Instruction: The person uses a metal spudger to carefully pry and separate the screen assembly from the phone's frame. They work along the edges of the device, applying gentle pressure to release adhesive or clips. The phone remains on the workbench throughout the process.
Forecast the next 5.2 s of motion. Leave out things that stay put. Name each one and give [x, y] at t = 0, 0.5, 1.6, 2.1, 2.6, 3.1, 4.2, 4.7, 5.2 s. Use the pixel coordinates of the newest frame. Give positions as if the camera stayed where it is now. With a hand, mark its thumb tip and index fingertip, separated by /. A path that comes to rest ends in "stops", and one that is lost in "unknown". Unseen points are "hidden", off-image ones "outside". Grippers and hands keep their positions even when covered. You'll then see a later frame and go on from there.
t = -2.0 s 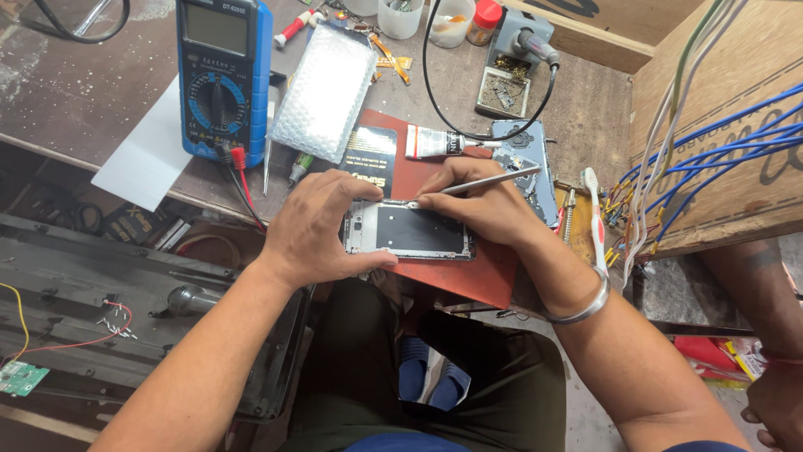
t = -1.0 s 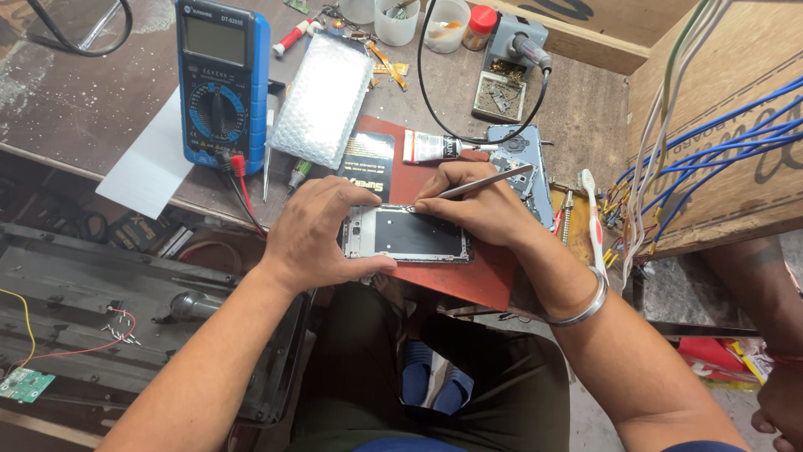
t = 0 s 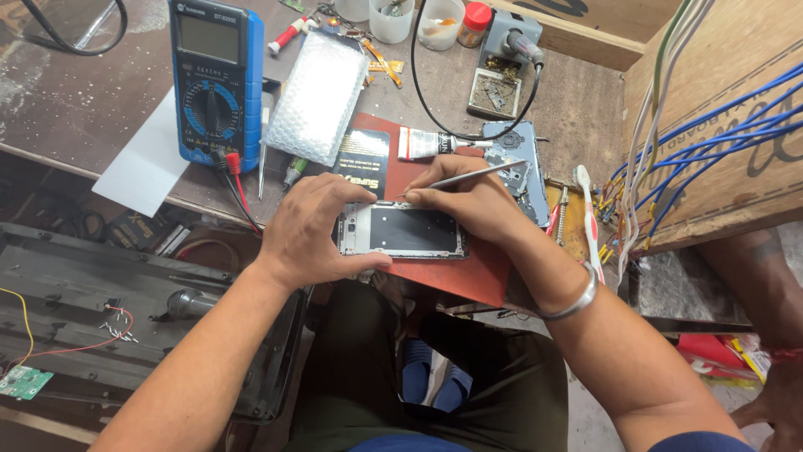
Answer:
thin metal spudger: [472, 175] [455, 189] [444, 190] [478, 175] [453, 205] stops
left hand: [387, 261]/[366, 196] [388, 261]/[365, 195] [390, 257]/[368, 193] [389, 258]/[366, 194] [387, 203]/[381, 196] [378, 183]/[370, 180] [403, 346]/[372, 320] [385, 210]/[381, 202] [405, 267]/[389, 256]
right hand: [403, 195]/[408, 191] [393, 205]/[398, 198] [388, 200]/[394, 194] [407, 179]/[415, 169] [407, 191]/[412, 176] [404, 196]/[413, 183] [406, 197]/[417, 186] [399, 194]/[409, 179] [402, 196]/[413, 184]

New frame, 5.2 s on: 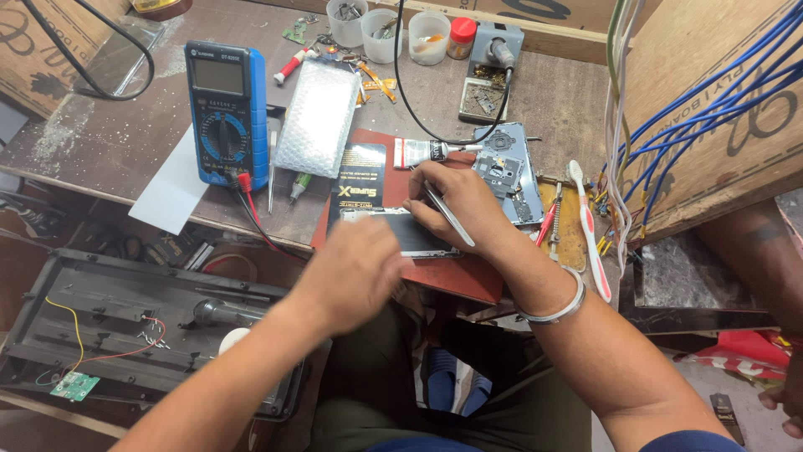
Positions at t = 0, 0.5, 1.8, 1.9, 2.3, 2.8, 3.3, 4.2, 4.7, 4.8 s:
thin metal spudger: [448, 213] [449, 212] [445, 207] [444, 209] [441, 209] [444, 198] stops
left hand: [409, 271]/[393, 262] [436, 364]/[431, 350] [372, 273]/[359, 188] [371, 275]/[359, 190] [373, 272]/[359, 191] [372, 272]/[360, 192] [380, 219]/[379, 199] [372, 191]/[366, 190] [392, 268]/[397, 231] [379, 227]/[378, 201]
right hand: [403, 204]/[412, 192] [406, 203]/[417, 192] [403, 215]/[408, 209] [400, 215]/[410, 212] [395, 217]/[402, 206] [391, 205]/[399, 199] [396, 197]/[409, 192] stops

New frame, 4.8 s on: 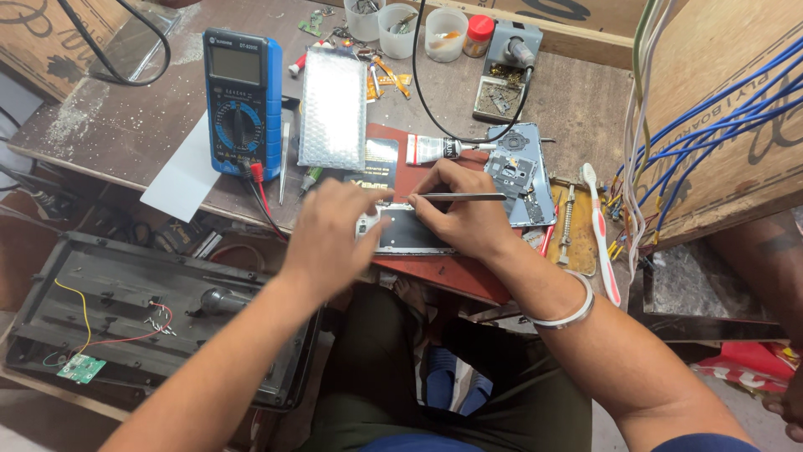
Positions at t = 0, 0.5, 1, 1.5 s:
thin metal spudger: [455, 196] [452, 204] [441, 213] [450, 208]
left hand: [389, 224]/[388, 197] [384, 202]/[381, 199] [350, 184]/[347, 191] [379, 260]/[343, 187]
right hand: [403, 194]/[420, 189] [399, 199]/[413, 192] [390, 209]/[399, 201] [395, 208]/[405, 201]

